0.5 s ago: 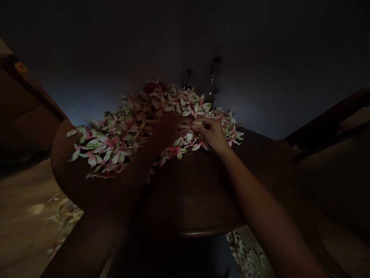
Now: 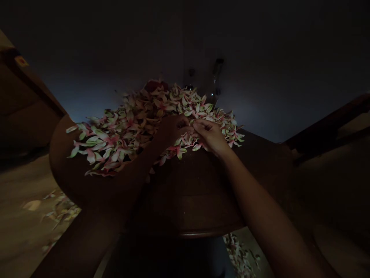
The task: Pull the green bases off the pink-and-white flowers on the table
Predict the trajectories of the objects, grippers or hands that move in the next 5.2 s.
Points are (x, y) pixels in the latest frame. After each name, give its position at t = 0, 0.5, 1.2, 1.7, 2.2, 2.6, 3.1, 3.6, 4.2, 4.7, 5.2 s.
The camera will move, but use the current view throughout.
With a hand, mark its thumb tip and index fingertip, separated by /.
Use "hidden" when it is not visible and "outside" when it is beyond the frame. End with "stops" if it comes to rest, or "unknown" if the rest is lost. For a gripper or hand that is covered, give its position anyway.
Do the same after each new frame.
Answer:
pink-and-white flower: (191, 124) (193, 124) (191, 125) (190, 124) (184, 119) (188, 119) (204, 121) (199, 118) (198, 120) hidden hidden
left hand: (191, 126)/(188, 127) (191, 126)/(188, 127) (187, 131)/(186, 131) (182, 117)/(180, 120) (172, 104)/(172, 111) (173, 106)/(175, 109) (194, 118)/(192, 126) (189, 120)/(191, 117) (189, 119)/(185, 119) (167, 103)/(164, 108) (180, 104)/(177, 100)
right hand: (194, 125)/(193, 125) (195, 125)/(194, 126) (191, 128)/(192, 123) (201, 124)/(206, 120) (196, 127)/(200, 122) (201, 122)/(206, 117) (203, 118)/(205, 118) (197, 119)/(198, 121) (202, 117)/(199, 116) unknown

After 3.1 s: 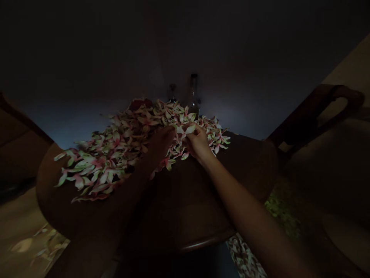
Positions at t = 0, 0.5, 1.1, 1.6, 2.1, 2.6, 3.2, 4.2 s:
left hand: (174, 131)/(174, 138) (171, 133)/(173, 130) (171, 132)/(167, 132) (148, 120)/(146, 125) (158, 121)/(156, 117) (163, 126)/(163, 121) (179, 138)/(184, 133) (182, 140)/(186, 136)
right hand: (183, 130)/(185, 129) (176, 131)/(179, 133) (181, 129)/(180, 128) unknown

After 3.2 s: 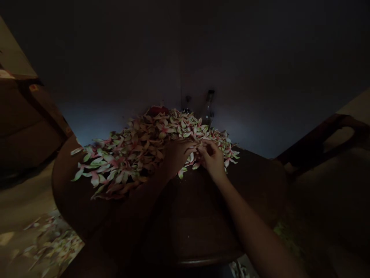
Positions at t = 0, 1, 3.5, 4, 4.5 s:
left hand: (195, 149)/(201, 144) (199, 151)/(202, 147) (180, 135)/(181, 141) (178, 135)/(178, 145) (185, 139)/(187, 142)

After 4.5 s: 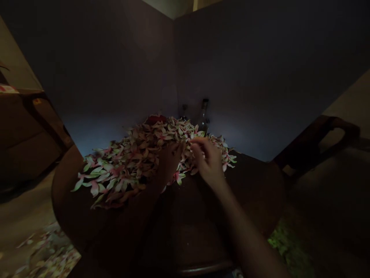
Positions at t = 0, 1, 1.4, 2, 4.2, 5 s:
pink-and-white flower: hidden (193, 156) (192, 154) (201, 152) hidden hidden
left hand: (182, 146)/(184, 149) (191, 156)/(194, 157) (190, 155)/(192, 153) (177, 146)/(178, 151) (186, 147)/(187, 144) (197, 160)/(200, 156)
right hand: (192, 151)/(188, 150) (194, 154)/(196, 156) (194, 153)/(194, 153) (200, 153)/(200, 155) (201, 151)/(196, 151) (199, 157)/(199, 163)

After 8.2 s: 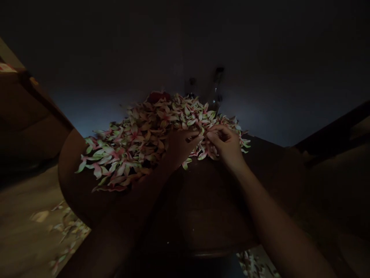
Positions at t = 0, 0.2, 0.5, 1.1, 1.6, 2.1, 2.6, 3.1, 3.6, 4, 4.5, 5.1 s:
pink-and-white flower: (203, 134) (204, 137) (206, 138) (203, 139) (236, 129) hidden hidden hidden hidden hidden hidden hidden
pink-and-white flower: hidden hidden hidden hidden hidden hidden (207, 137) (206, 137) (207, 136) (243, 131) hidden hidden
left hand: (202, 137)/(201, 141) (204, 138)/(203, 141) (206, 142)/(204, 145) (202, 141)/(201, 144) (175, 128)/(176, 125) (189, 124)/(190, 125) (206, 141)/(207, 134) (207, 141)/(208, 134) (205, 136)/(206, 135) (173, 121)/(175, 126) (199, 131)/(200, 130) (208, 140)/(210, 138)
right hand: (208, 133)/(210, 132) (205, 137)/(207, 136) (207, 137)/(211, 136) (205, 139)/(203, 139) (244, 127)/(240, 130) (240, 133)/(238, 128) (209, 137)/(211, 139) (208, 138)/(210, 139) (208, 138)/(208, 140) (252, 131)/(251, 132) (214, 138)/(217, 140) (210, 138)/(211, 140)

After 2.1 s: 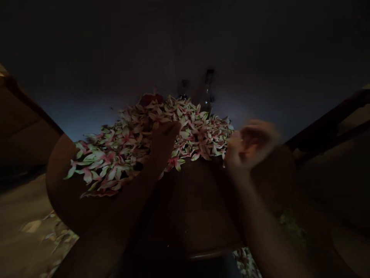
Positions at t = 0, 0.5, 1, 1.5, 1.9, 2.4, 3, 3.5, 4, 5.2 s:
pink-and-white flower: hidden (197, 138) (196, 137) (197, 137) (230, 131) hidden hidden hidden hidden hidden
three-petal pink-and-white flower: hidden hidden hidden hidden hidden (195, 133) (200, 139) (203, 137) hidden (210, 189)
left hand: (179, 125)/(181, 127) (196, 142)/(198, 135) (197, 142)/(198, 135) (195, 137)/(197, 136) (163, 123)/(166, 128) (189, 133)/(191, 132) (198, 141)/(200, 139) (176, 129)/(178, 133) (171, 124)/(173, 129) (198, 142)/(200, 139)
right hand: (227, 133)/(225, 129) (198, 138)/(201, 140) (197, 139)/(200, 140) (198, 139)/(198, 141) (238, 130)/(237, 132) (203, 139)/(206, 141) (200, 139)/(201, 141) (206, 136)/(207, 138) (273, 134)/(280, 132) (199, 140)/(202, 141)

